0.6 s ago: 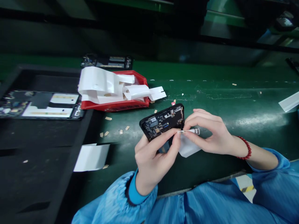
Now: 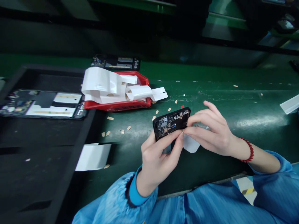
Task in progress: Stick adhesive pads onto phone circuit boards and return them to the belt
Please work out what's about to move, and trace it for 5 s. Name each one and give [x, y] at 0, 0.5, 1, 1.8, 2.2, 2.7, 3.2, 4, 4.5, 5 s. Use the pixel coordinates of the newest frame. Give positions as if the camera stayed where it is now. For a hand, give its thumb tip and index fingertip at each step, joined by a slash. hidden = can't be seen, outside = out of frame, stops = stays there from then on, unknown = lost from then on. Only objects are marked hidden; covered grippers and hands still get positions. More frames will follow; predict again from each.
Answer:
open black phone with circuit board: [171, 126] [171, 128] [170, 139] [173, 146] [176, 144] [168, 133] [155, 121] stops
left hand: [180, 134]/[182, 131] [177, 131]/[183, 131] [170, 134]/[178, 118] [164, 124]/[166, 115] [163, 145]/[174, 125] [151, 139]/[157, 131] [156, 143]/[156, 105] [153, 137]/[162, 108] [153, 141]/[161, 107] [151, 139]/[160, 107]
right hand: [189, 130]/[186, 133] [190, 135]/[189, 140] [172, 116]/[167, 120] [169, 132]/[173, 143] [165, 126]/[170, 131] [178, 129]/[188, 137] [160, 142]/[169, 151] [157, 143]/[167, 153] stops

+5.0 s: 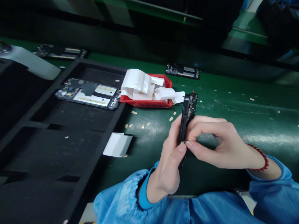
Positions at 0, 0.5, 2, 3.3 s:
open black phone with circuit board: [187, 123] [175, 124] [175, 131] [183, 133]
left hand: [183, 138]/[190, 111] [171, 134]/[176, 113] [173, 142]/[178, 130] [162, 132]/[174, 113]
right hand: [186, 143]/[194, 153] [185, 149]/[178, 153] [183, 142]/[173, 144] [196, 133]/[186, 131]

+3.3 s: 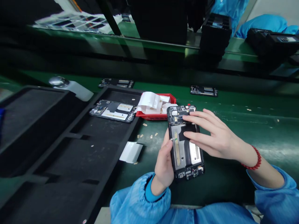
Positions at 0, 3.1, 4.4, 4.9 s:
open black phone with circuit board: [185, 142] [259, 95] stops
open black phone with circuit board: [204, 91] [204, 138] [185, 157] [184, 157]
right hand: [194, 139]/[186, 137] [181, 136]/[183, 137] [146, 94]/[151, 97] [151, 101]/[164, 100]

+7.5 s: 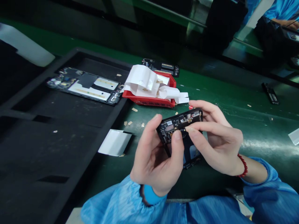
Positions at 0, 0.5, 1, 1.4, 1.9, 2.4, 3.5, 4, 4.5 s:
open black phone with circuit board: [161, 67] [161, 67] [161, 67] [161, 67] [161, 67] [161, 67] [185, 114] [177, 110] [185, 137]
left hand: [176, 129]/[161, 114] [175, 127]/[160, 111] [176, 127]/[162, 109] [175, 125]/[162, 106] [176, 120]/[165, 103] [180, 125]/[181, 111] [185, 121]/[170, 102] [186, 116]/[188, 112] [180, 122]/[186, 118]
right hand: [189, 131]/[185, 138] [189, 131]/[182, 135] [185, 127]/[190, 124] [187, 123]/[189, 122] [186, 126]/[189, 116] unknown

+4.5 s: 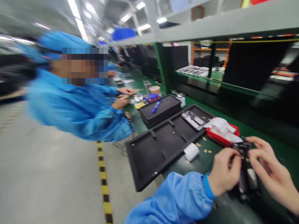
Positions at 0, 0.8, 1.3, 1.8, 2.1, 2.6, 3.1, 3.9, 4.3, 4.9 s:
open black phone with circuit board: [246, 169] [244, 177] [252, 170] [253, 166] [252, 164] stops
left hand: [241, 161]/[246, 162] [239, 158]/[239, 147] [240, 164]/[241, 151] [238, 163]/[238, 147] [238, 161]/[235, 146] [240, 163]/[237, 146] [238, 161]/[235, 147] [236, 163]/[237, 147] stops

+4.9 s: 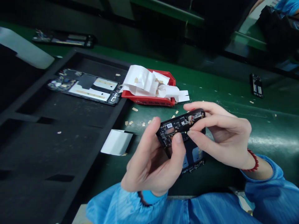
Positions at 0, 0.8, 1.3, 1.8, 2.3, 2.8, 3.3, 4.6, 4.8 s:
open black phone with circuit board: [185, 141] [187, 144] [191, 132] [195, 136] [198, 139] [195, 135] [198, 136] stops
small white pad backing sheet: hidden hidden [230, 132] [218, 130] [212, 131] [208, 129] [212, 138] [215, 150] [213, 149]
left hand: [176, 130]/[160, 114] [174, 126]/[158, 107] [184, 119]/[176, 104] unknown
right hand: [187, 134]/[190, 139] [182, 128]/[193, 129] [234, 126]/[229, 118] [215, 129]/[219, 130] [205, 125]/[217, 137] [211, 132]/[205, 131] [210, 144]/[202, 140] [215, 138]/[210, 140] [217, 140]/[214, 144]

